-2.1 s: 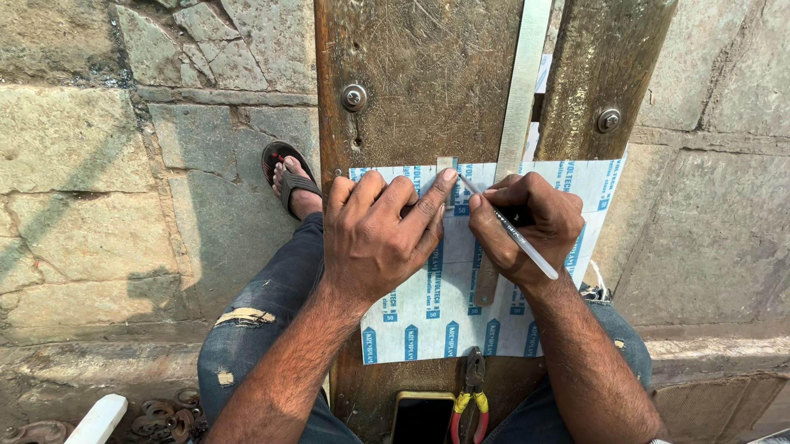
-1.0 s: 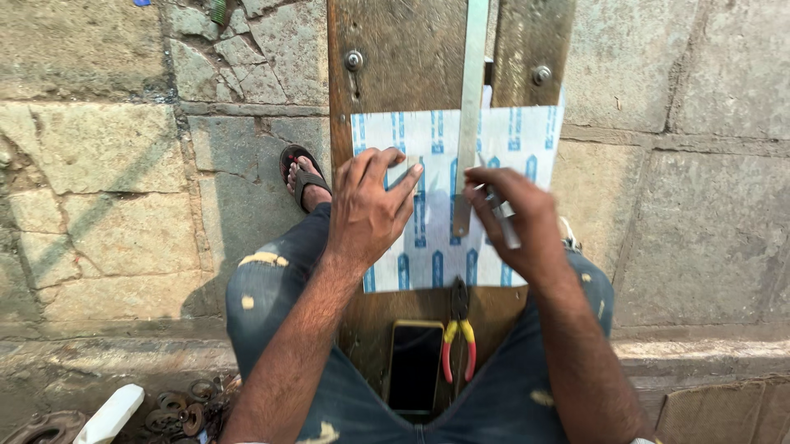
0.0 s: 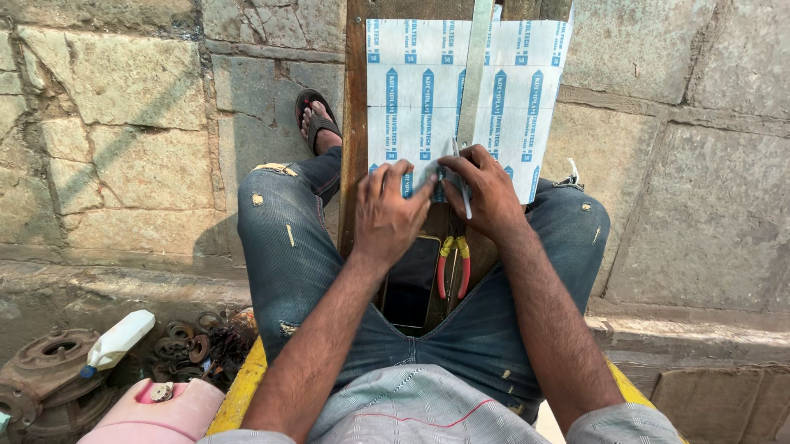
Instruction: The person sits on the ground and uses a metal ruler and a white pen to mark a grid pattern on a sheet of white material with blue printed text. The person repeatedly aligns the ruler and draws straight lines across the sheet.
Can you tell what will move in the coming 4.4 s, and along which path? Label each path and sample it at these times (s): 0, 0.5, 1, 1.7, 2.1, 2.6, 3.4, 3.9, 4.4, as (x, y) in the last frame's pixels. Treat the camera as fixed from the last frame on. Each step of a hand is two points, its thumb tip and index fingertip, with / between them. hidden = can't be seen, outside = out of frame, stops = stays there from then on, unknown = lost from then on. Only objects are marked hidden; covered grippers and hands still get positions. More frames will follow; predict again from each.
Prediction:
white pen: (463, 183) (453, 151) (455, 138) (483, 137) (464, 143) (463, 141) (471, 143) (465, 90) (460, 74)
small rectangular metal strip: (432, 181) (430, 125) (429, 118) (428, 119) (427, 116) (427, 117) (426, 117) (425, 117) (434, 60)
long steel ruler: (474, 55) (474, 55) (474, 55) (474, 55) (474, 55) (474, 55) (474, 55) (475, 45) (460, 33)
white sheet with blue print: (457, 113) (457, 113) (457, 113) (457, 113) (457, 113) (457, 113) (457, 113) (450, 114) (432, 125)
left hand: (427, 202)/(430, 180) (423, 143)/(430, 118) (417, 140)/(430, 113) (421, 140)/(430, 112) (418, 138)/(430, 109) (417, 139)/(429, 110) (417, 140)/(429, 110) (417, 144)/(426, 113) (426, 79)/(433, 58)
right hand: (446, 185)/(443, 161) (442, 153)/(441, 111) (440, 135)/(443, 103) (472, 111)/(474, 96) (446, 122)/(459, 133) (442, 119)/(455, 130) (451, 117)/(459, 128) (443, 83)/(450, 52) (447, 63)/(443, 39)

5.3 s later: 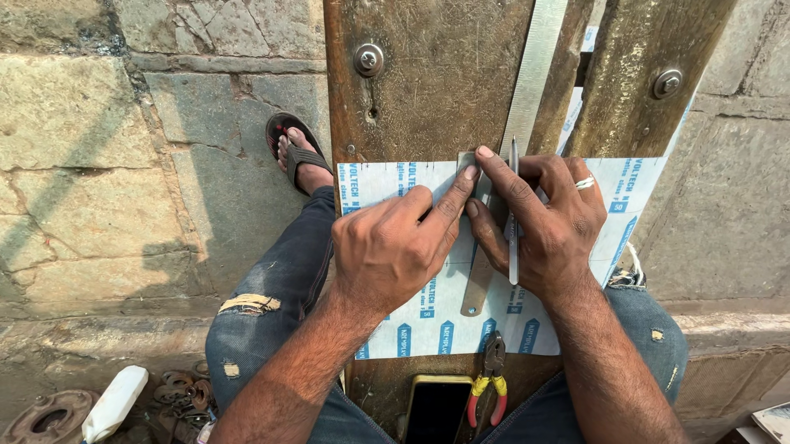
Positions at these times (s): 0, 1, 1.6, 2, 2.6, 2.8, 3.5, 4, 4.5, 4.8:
white pen: (513, 212) (531, 230) (530, 232) (530, 235) (532, 233) (533, 232) (559, 240) (538, 258) (508, 278) (499, 274)
small rectangular metal strip: (467, 174) (465, 177) (465, 179) (465, 180) (466, 179) (467, 179) (463, 175) (456, 171) (467, 260) (461, 247)
long steel ruler: (520, 128) (520, 128) (520, 128) (520, 128) (520, 128) (520, 128) (520, 128) (531, 135) (535, 167) (535, 167)
white sheet with blue print: (474, 261) (474, 261) (474, 261) (474, 261) (474, 261) (474, 261) (474, 261) (475, 256) (484, 240) (484, 240)
left hand: (459, 213)/(469, 172) (454, 213)/(472, 170) (453, 213)/(473, 171) (454, 215)/(474, 172) (454, 214)/(475, 172) (456, 215)/(475, 171) (455, 204)/(469, 166) (449, 202)/(462, 167) (453, 285)/(468, 260) (445, 273)/(463, 249)
right hand: (471, 197)/(485, 152) (495, 189)/(517, 197) (491, 192)/(515, 202) (493, 193)/(517, 208) (498, 188)/(522, 205) (498, 188)/(521, 202) (514, 200)/(525, 187) (504, 257)/(525, 215) (482, 275)/(483, 252) (469, 270)/(477, 242)

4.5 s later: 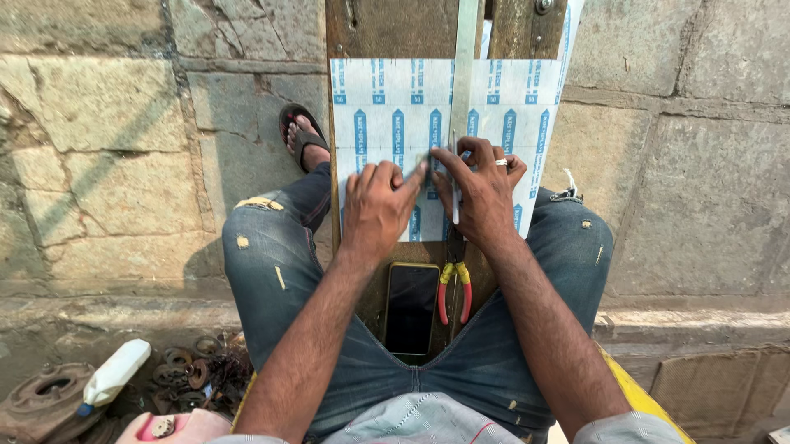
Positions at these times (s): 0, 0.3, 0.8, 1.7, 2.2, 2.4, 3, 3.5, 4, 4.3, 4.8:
white pen: (456, 179) (447, 175) (446, 178) (484, 182) (460, 187) (458, 186) (455, 183) (454, 183) (456, 184) (484, 159) (462, 130)
long steel ruler: (463, 68) (463, 68) (463, 68) (463, 68) (463, 68) (463, 68) (463, 68) (463, 68) (463, 68) (463, 68) (445, 57)
left hand: (414, 192)/(423, 167) (406, 180)/(416, 152) (404, 182)/(417, 152) (406, 183)/(417, 153) (403, 181)/(417, 153) (404, 181)/(417, 152) (405, 181)/(417, 152) (404, 181)/(416, 151) (404, 182)/(416, 153) (404, 183)/(418, 154) (403, 188)/(411, 156)
right hand: (435, 180)/(433, 155) (425, 177)/(426, 145) (422, 178)/(425, 146) (471, 149)/(467, 134) (433, 159)/(448, 164) (429, 160)/(444, 165) (426, 160)/(440, 166) (426, 159)/(440, 166) (427, 161)/(440, 168) (462, 125)/(461, 112) (439, 117)/(444, 90)

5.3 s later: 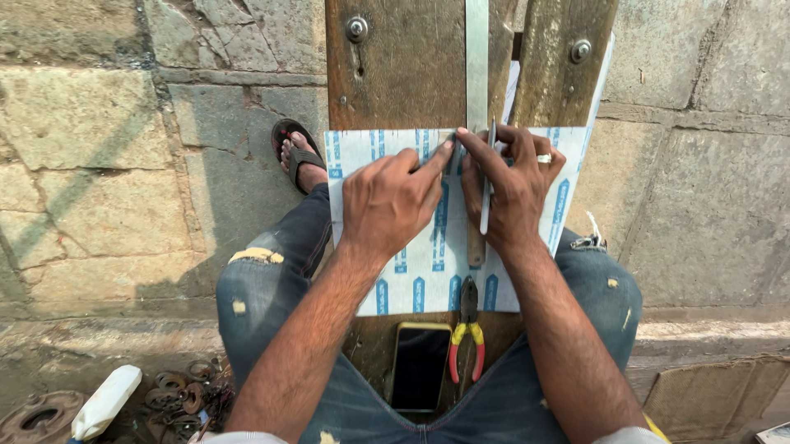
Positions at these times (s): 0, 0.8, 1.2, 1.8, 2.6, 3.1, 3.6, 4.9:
white pen: (489, 176) (484, 179) (485, 178) (515, 189) (495, 184) (493, 182) (522, 179) (468, 254)
small rectangular metal strip: (448, 149) (442, 145) (443, 143) (443, 145) (445, 144) (444, 145) (442, 145) (439, 237)
left hand: (438, 176)/(445, 145) (437, 175)/(442, 140) (439, 174)/(443, 139) (436, 174)/(448, 136) (434, 174)/(450, 138) (434, 175)/(448, 137) (436, 169)/(446, 138) (430, 254)/(442, 231)
right hand: (465, 159)/(462, 132) (446, 172)/(456, 133) (447, 172)/(458, 132) (493, 146)/(497, 150) (465, 155)/(481, 159) (464, 152)/(480, 159) (495, 143)/(501, 136) (451, 248)/(456, 215)

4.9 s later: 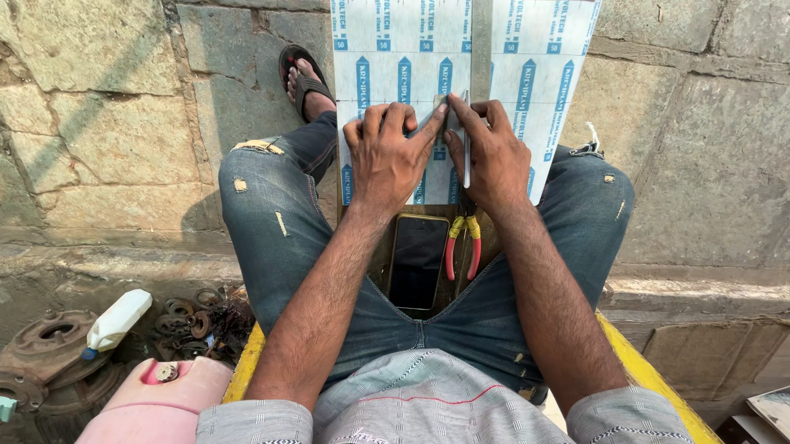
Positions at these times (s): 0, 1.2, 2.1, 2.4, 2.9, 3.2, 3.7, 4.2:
white pen: (467, 139) (489, 137) (487, 129) stops
small rectangular metal strip: (439, 121) (439, 105) stops
right hand: (451, 133)/(456, 97) (468, 108)/(481, 115) (464, 101)/(476, 107) (459, 103)/(472, 104) (460, 108)/(473, 117) stops

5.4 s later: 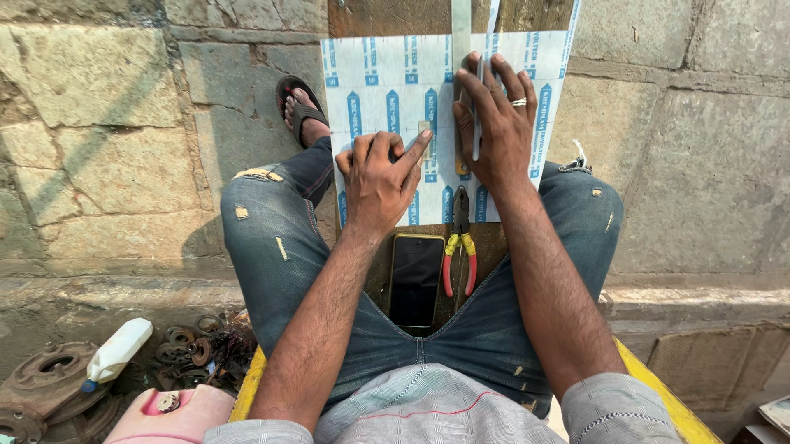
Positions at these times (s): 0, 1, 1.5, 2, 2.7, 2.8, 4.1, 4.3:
white pen: (476, 109) (488, 137) (467, 103) (455, 89) (477, 73) (471, 76) (447, 80) (449, 77)
small rectangular metal strip: (425, 138) (408, 152) (408, 148) (424, 78) (413, 71) (411, 73) (414, 66) (418, 64)
long steel ruler: (462, 52) (495, 50) (494, 34) stops
white sheet with blue print: (438, 131) (425, 142) stops
left hand: (419, 169)/(427, 136) (403, 180)/(408, 148) (402, 174)/(408, 143) (420, 106)/(422, 77) (410, 94)/(415, 61) (407, 95)/(412, 66) (412, 99)/(413, 67) (414, 97)/(418, 65)
right hand: (456, 105)/(463, 73) (471, 117)/(472, 101) (449, 91)/(447, 79) (440, 85)/(433, 56) (466, 50)/(454, 34) (458, 52)/(459, 36) (426, 73)/(434, 41) (429, 71)/(437, 36)

